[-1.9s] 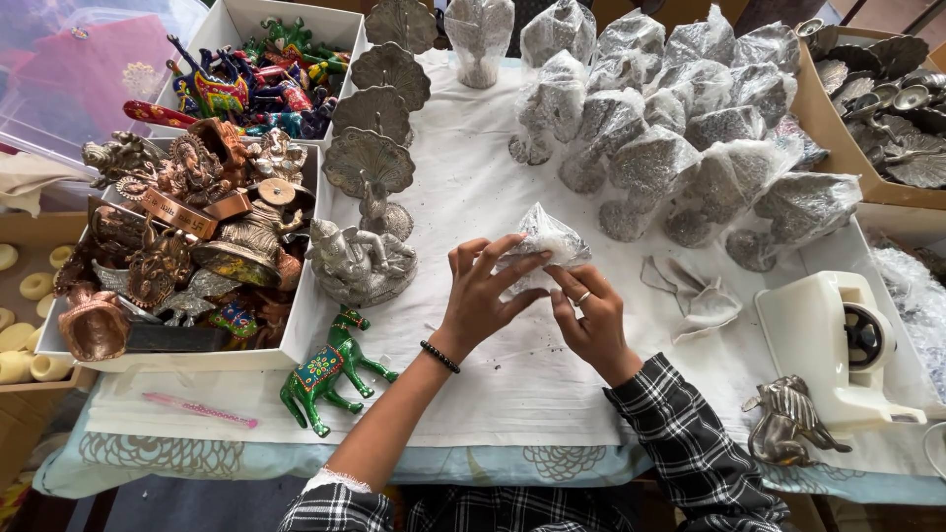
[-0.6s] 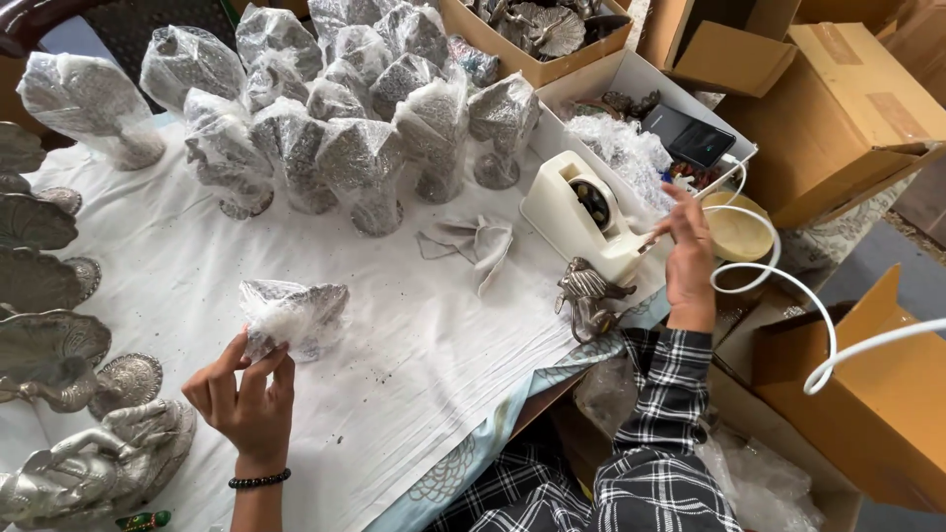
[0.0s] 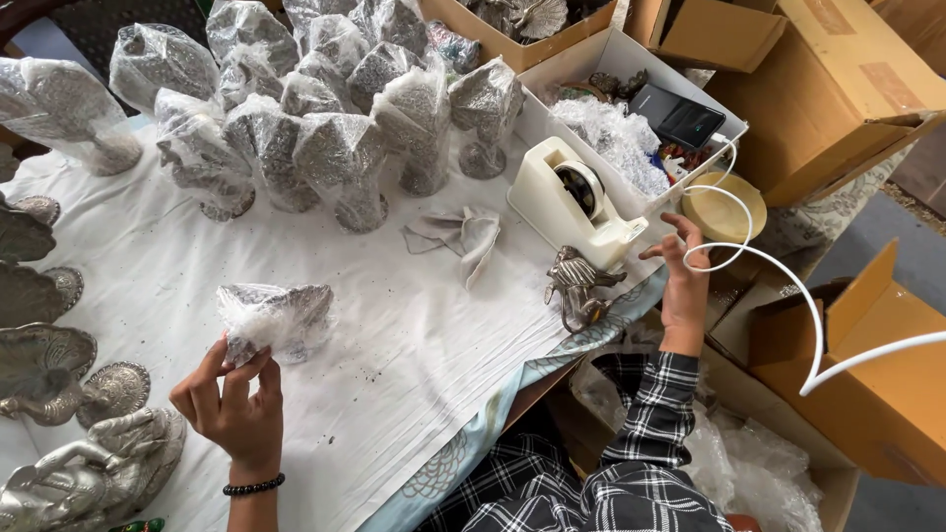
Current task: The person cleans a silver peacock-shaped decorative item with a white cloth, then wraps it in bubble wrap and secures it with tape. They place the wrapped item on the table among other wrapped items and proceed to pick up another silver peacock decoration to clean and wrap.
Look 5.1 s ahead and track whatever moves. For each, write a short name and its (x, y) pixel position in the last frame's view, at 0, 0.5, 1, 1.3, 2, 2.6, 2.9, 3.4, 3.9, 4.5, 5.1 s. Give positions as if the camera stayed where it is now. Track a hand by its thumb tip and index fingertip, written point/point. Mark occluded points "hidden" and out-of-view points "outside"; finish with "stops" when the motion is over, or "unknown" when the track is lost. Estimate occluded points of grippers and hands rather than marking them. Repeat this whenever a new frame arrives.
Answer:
bubble-wrapped silver peacock: (275, 319) (274, 322) (255, 333) (304, 310) (285, 319) (280, 317) (280, 317) (278, 317) (275, 314) (285, 319) (282, 310)
piece of clear tape: hidden hidden hidden hidden hidden hidden hidden (645, 263) (644, 261) (427, 353) (298, 338)
left hand: (267, 349)/(264, 364) (266, 352)/(261, 370) (247, 364)/(241, 381) (290, 343)/(284, 353) (277, 354)/(278, 356) (273, 352)/(273, 357) (273, 353)/(274, 355) (271, 351)/(271, 355) (267, 350)/(268, 352) (275, 365)/(273, 355) (280, 358)/(273, 353)
right hand: (668, 237)/(662, 224) (672, 247)/(665, 241) (633, 272)/(660, 288) (520, 355)/(520, 342) (651, 253)/(655, 241) (634, 253)/(643, 232) (642, 257)/(645, 239) (658, 274)/(643, 267) (652, 258)/(649, 268) (434, 354)/(440, 345) (301, 338)/(303, 353)

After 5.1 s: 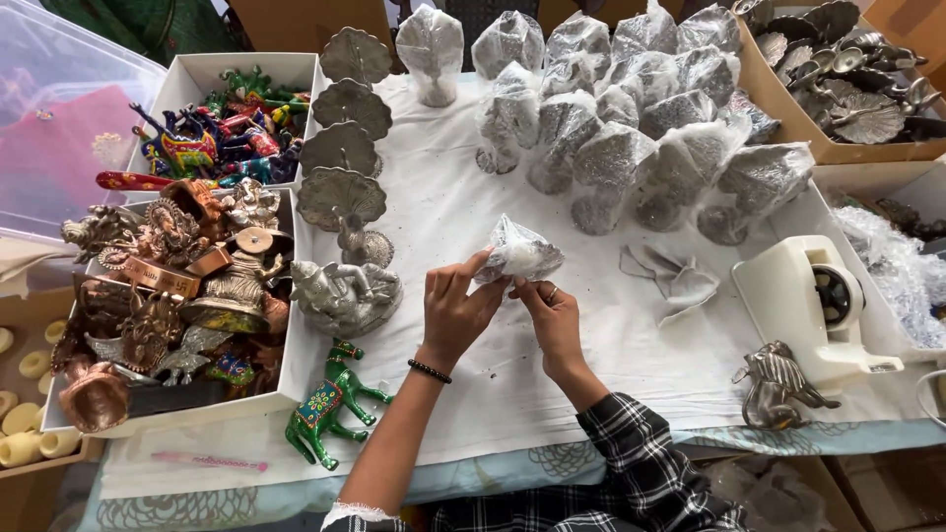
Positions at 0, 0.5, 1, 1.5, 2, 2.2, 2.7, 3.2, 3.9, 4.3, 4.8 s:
bubble-wrapped silver peacock: (520, 254) (520, 255) (523, 252) (520, 252) (516, 243) (528, 244) (538, 246) (531, 245) stops
piece of clear tape: hidden hidden hidden hidden hidden hidden hidden (896, 357) (863, 369) (709, 322) (517, 258)
left hand: (502, 288)/(503, 281) (506, 289)/(501, 280) (503, 281)/(506, 276) (501, 287)/(519, 271) (500, 278)/(509, 257) (514, 262)/(500, 255) (542, 242)/(501, 228) (525, 248)/(499, 205) (508, 249)/(537, 230) (512, 253)/(525, 254) (514, 256)/(516, 254)
right hand: (520, 283)/(510, 296) (514, 279)/(509, 307) (501, 295)/(513, 311) (501, 301)/(515, 312) (875, 322)/(859, 318) (916, 328)/(904, 323) (888, 339)/(912, 337) (911, 366)/(932, 379) (868, 369)/(882, 388) (719, 325)/(731, 323) (525, 267)/(536, 267)

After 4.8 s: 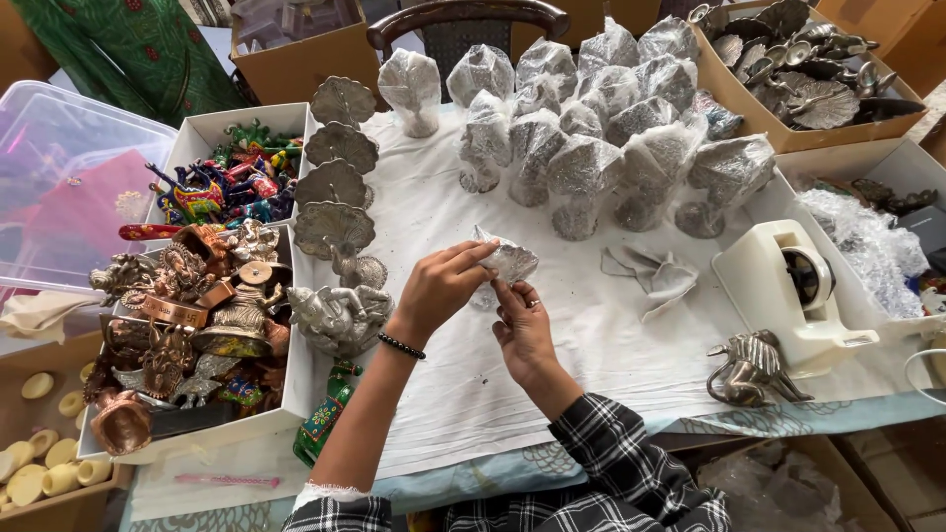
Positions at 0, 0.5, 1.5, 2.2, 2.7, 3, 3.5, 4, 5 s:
bubble-wrapped silver peacock: (504, 265) (506, 263) (471, 281) (449, 309) (494, 338) (492, 338) (483, 342) (479, 342) (497, 298)
left hand: (487, 276)/(488, 273) (472, 284)/(480, 280) (472, 311)/(437, 278) (391, 305)/(437, 275) (455, 328)/(487, 299) (456, 321)/(485, 300) (450, 315)/(480, 302) (447, 310)/(476, 302) (456, 288)/(468, 280)
right hand: (501, 285)/(514, 285) (486, 276)/(493, 280) (527, 323)/(515, 273) (540, 307)/(525, 306) (519, 317)/(506, 290) (525, 309)/(511, 290) (506, 307)/(485, 314) (494, 323)/(496, 316) (532, 272)/(512, 275)

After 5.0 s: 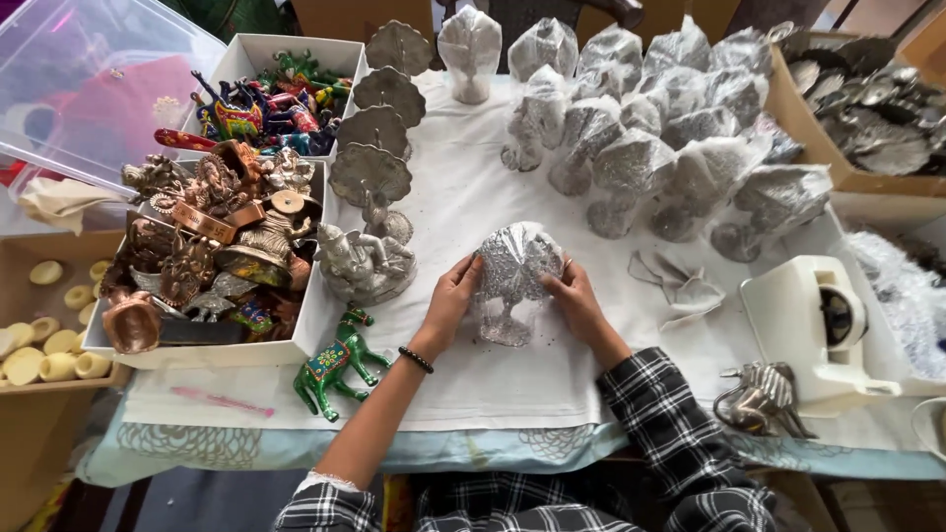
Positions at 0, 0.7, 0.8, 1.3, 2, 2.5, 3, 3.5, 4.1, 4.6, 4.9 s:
bubble-wrapped silver peacock: (516, 281) (512, 189) (490, 121) (480, 31) (492, 75) (494, 79) (495, 83) (498, 78) (505, 56) stops
silver peacock figurine: (389, 95) (389, 95) (389, 95) (389, 95) (389, 95) (389, 95) (389, 95) (389, 95) (389, 95) (389, 95) (408, 93)
silver peacock figurine: (399, 49) (399, 49) (399, 49) (399, 49) (399, 49) (399, 49) (399, 49) (399, 49) (399, 49) (397, 49) (420, 33)
left hand: (477, 263)/(489, 257) (464, 178)/(468, 170) (445, 121)/(447, 108) (432, 47)/(435, 42) (452, 85)/(450, 80) (452, 83)/(453, 83) (463, 82)/(458, 80) (465, 79)/(464, 82) (445, 38)/(434, 11) (402, 67)/(398, 66) (425, 78)/(404, 67)
right hand: (557, 261)/(536, 261) (554, 251)/(531, 248) (539, 260)/(521, 259) (511, 306)/(503, 296) (507, 314)/(501, 308) (511, 308)/(504, 302) (512, 306)/(504, 301) (513, 303)/(506, 298) (517, 293)/(508, 287) (514, 283)/(507, 277) (519, 281)/(510, 276)

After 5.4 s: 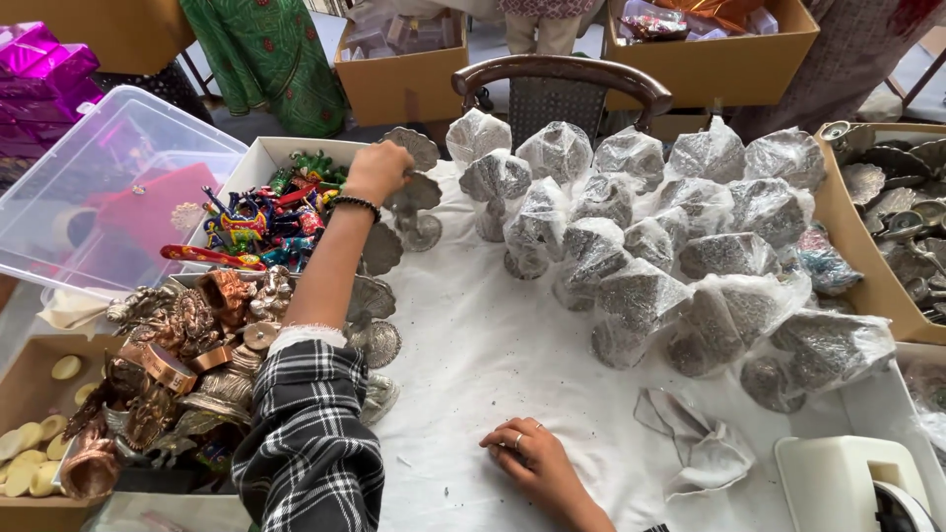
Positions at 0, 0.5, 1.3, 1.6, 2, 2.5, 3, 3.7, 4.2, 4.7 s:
silver peacock figurine: (372, 340) (372, 340) (372, 340) (372, 340) (372, 340) (372, 340) (361, 259) (385, 241) (370, 249) (377, 265)
silver peacock figurine: (378, 250) (378, 250) (366, 223) (372, 212) (380, 201) (369, 198) stops
silver peacock figurine: (415, 202) (440, 193) stops
left hand: (406, 181)/(408, 173) (435, 166)/(434, 154) (364, 213)/(355, 195) (367, 196)/(355, 178) (371, 178)/(358, 166) (359, 264)/(370, 245) (352, 254)/(346, 231) (362, 259)/(359, 234) (381, 263)/(357, 243) (354, 252)/(352, 256)

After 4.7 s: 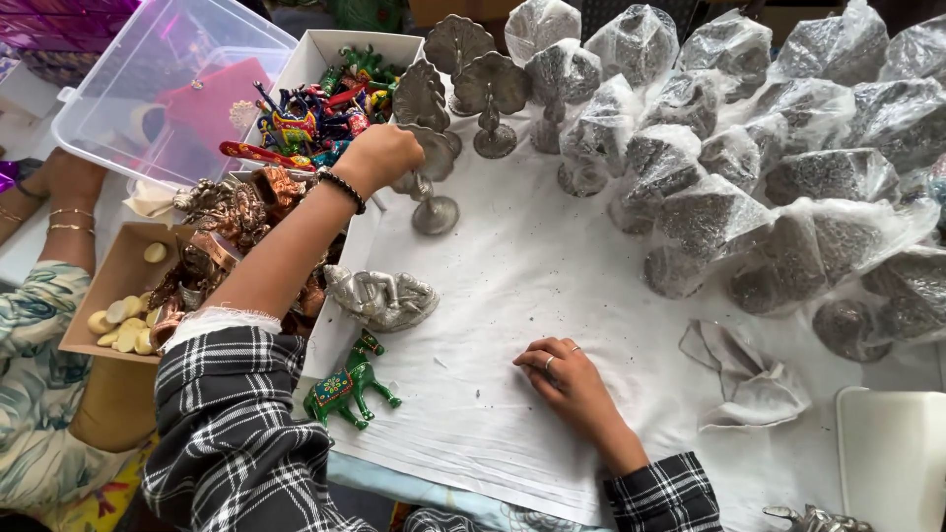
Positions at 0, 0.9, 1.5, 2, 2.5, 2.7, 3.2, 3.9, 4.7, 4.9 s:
silver peacock figurine: (427, 174) (412, 189) (420, 168) (424, 153) (424, 143) (429, 147) (478, 159) (570, 297) (551, 300) (544, 290)
left hand: (404, 160)/(403, 164) (406, 214)/(403, 209) (420, 182)/(415, 182) (419, 160)/(412, 168) (427, 151)/(419, 152) (428, 156)/(423, 157) (450, 172)/(465, 158) (539, 308)/(544, 294) (517, 297)/(520, 281) (521, 308)/(509, 292)
right hand: (528, 371)/(519, 363) (526, 367)/(518, 359) (526, 367)/(518, 362) (527, 371)/(519, 363) (529, 368)/(520, 361) (527, 368)/(519, 362) (563, 334)/(554, 299) (643, 319)/(636, 284) (582, 332)/(581, 314) (595, 329)/(598, 305)

